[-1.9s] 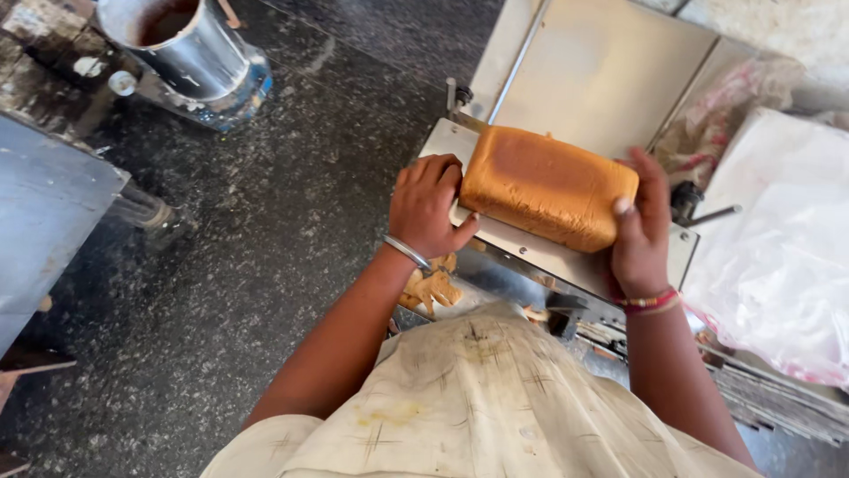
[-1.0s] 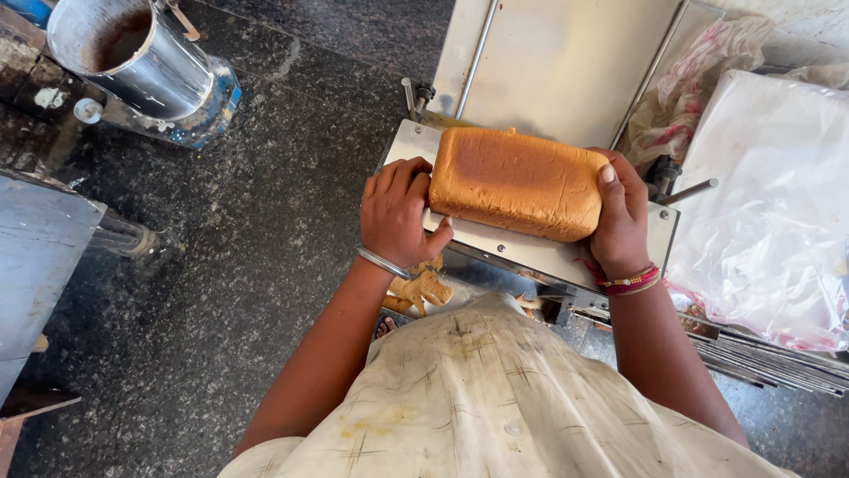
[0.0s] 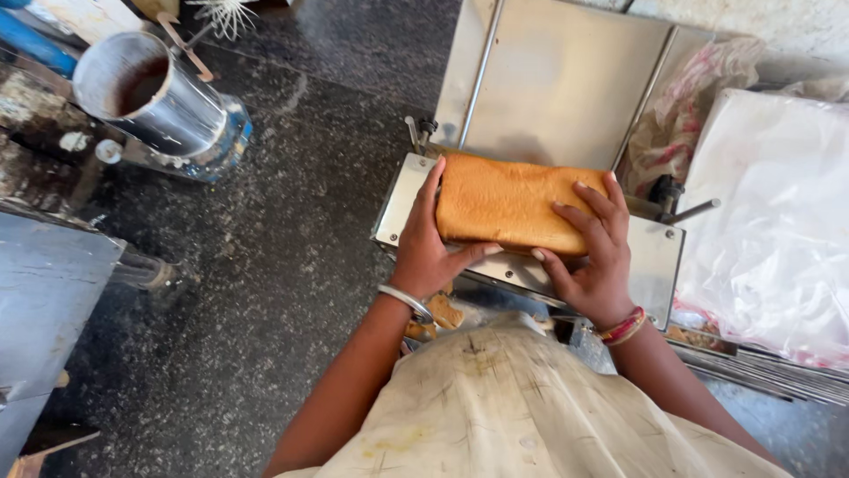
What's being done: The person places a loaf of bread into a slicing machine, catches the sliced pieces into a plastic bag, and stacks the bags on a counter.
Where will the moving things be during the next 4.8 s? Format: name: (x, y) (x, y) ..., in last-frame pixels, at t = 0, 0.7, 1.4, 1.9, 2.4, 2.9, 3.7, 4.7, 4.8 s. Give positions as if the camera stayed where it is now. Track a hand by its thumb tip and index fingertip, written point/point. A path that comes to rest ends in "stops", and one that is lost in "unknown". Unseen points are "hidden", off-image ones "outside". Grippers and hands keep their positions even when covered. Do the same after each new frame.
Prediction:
golden-brown bread loaf: (521, 204) (519, 208) (511, 209) (557, 136) (542, 157) (573, 179) hidden hidden hidden
left hand: (497, 252)/(439, 165) (498, 251)/(439, 162) (477, 250)/(425, 149) (466, 203)/(423, 150) (464, 200)/(428, 153) (463, 198)/(423, 150) (458, 198)/(418, 151) stops
right hand: (536, 250)/(556, 210) (539, 247)/(561, 208) (530, 242)/(514, 146) (553, 175)/(548, 94) (539, 170)/(532, 129) (549, 173)/(519, 161) (534, 182)/(523, 179) (503, 163)/(518, 174) (506, 167)/(515, 178)

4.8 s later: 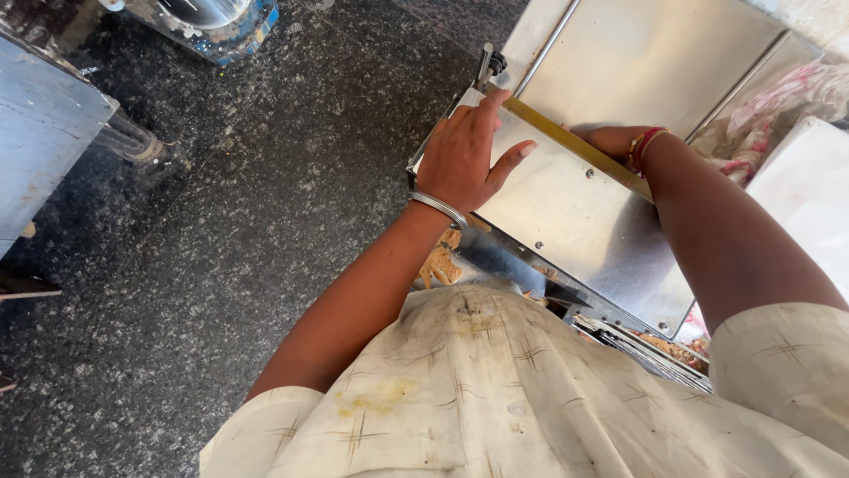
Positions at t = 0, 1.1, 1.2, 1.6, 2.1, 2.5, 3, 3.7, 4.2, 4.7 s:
left hand: (530, 148)/(505, 89) (526, 149)/(497, 93) (526, 150)/(497, 94) (527, 151)/(498, 94) (528, 148)/(500, 93) (525, 148)/(499, 95) (515, 147)/(491, 99) (514, 148)/(492, 102) (505, 146)/(481, 102) (499, 154)/(473, 113)
right hand: (564, 132)/(564, 147) (581, 161)/(579, 170) (581, 162)/(579, 170) (582, 166)/(579, 171) (581, 168)/(577, 170) (580, 169)/(575, 169) (586, 171)/(579, 170) (584, 175)/(574, 170) (593, 182)/(581, 176) (591, 173)/(574, 167)

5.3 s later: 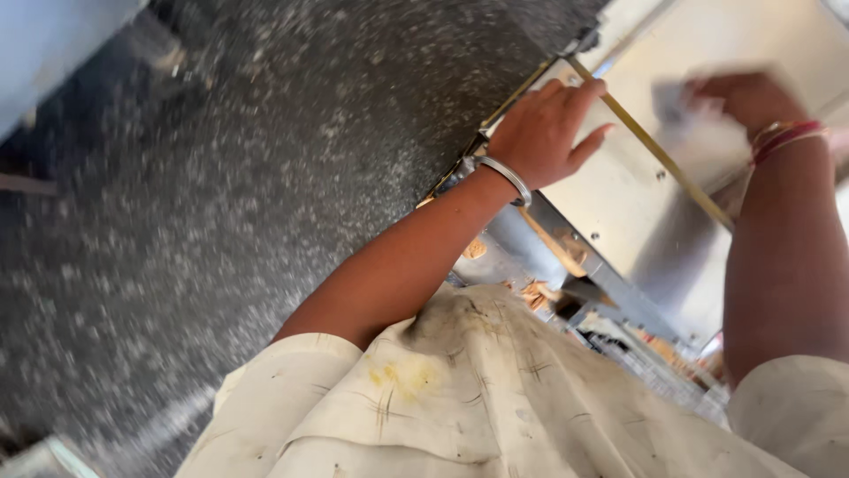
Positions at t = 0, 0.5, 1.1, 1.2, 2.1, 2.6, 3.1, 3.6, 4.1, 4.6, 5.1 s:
golden-brown bread loaf: hidden (616, 246) (589, 247) (585, 247) (594, 244) (593, 247) (593, 251) (593, 243) (580, 246) stops
left hand: (607, 128)/(600, 84) (582, 263)/(583, 256) (544, 236)/(542, 195) (545, 237)/(546, 195) (570, 229)/(563, 207) (573, 230)/(568, 204) (568, 235)/(562, 201) (573, 235)/(567, 201) (579, 241)/(573, 195) (583, 243)/(575, 198) (576, 244)/(567, 205)
right hand: (704, 110)/(688, 90) (653, 340)/(633, 329) (601, 293)/(628, 291) (603, 292)/(627, 287) (615, 264)/(622, 271) (610, 264)/(613, 276) (608, 271)/(617, 284) (595, 268)/(619, 280) (590, 248)/(602, 258) stops

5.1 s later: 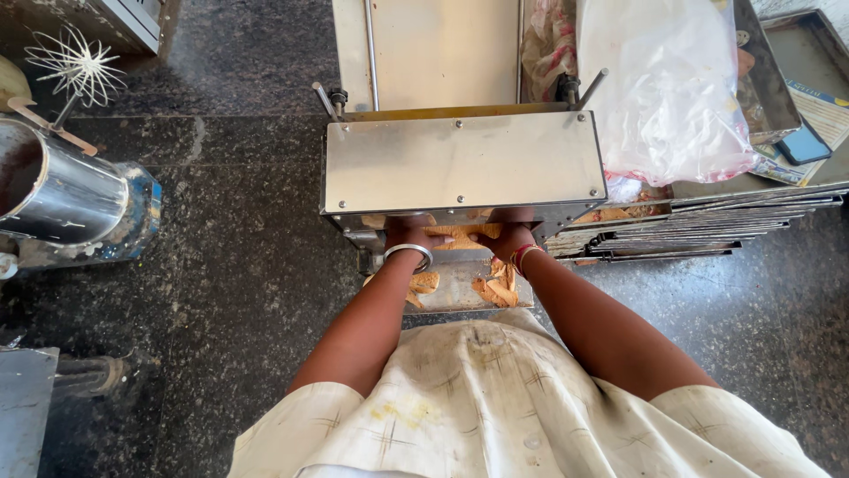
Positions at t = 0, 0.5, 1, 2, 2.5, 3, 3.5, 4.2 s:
golden-brown bread loaf: (463, 236) (464, 249) (464, 246) (465, 258) (475, 267) (534, 117) stops
left hand: (452, 243)/(425, 221) (460, 244)/(432, 216) (459, 247)/(429, 226) (454, 282)/(423, 273) (394, 295)/(433, 266) (503, 118)/(557, 83) (440, 132)/(447, 69) (433, 138)/(420, 96)
right hand: (470, 238)/(487, 234) (468, 234)/(486, 229) (469, 238)/(489, 232) (474, 271)/(508, 254) (517, 282)/(509, 272) (569, 155)/(545, 152) (648, 121)/(630, 99) outside

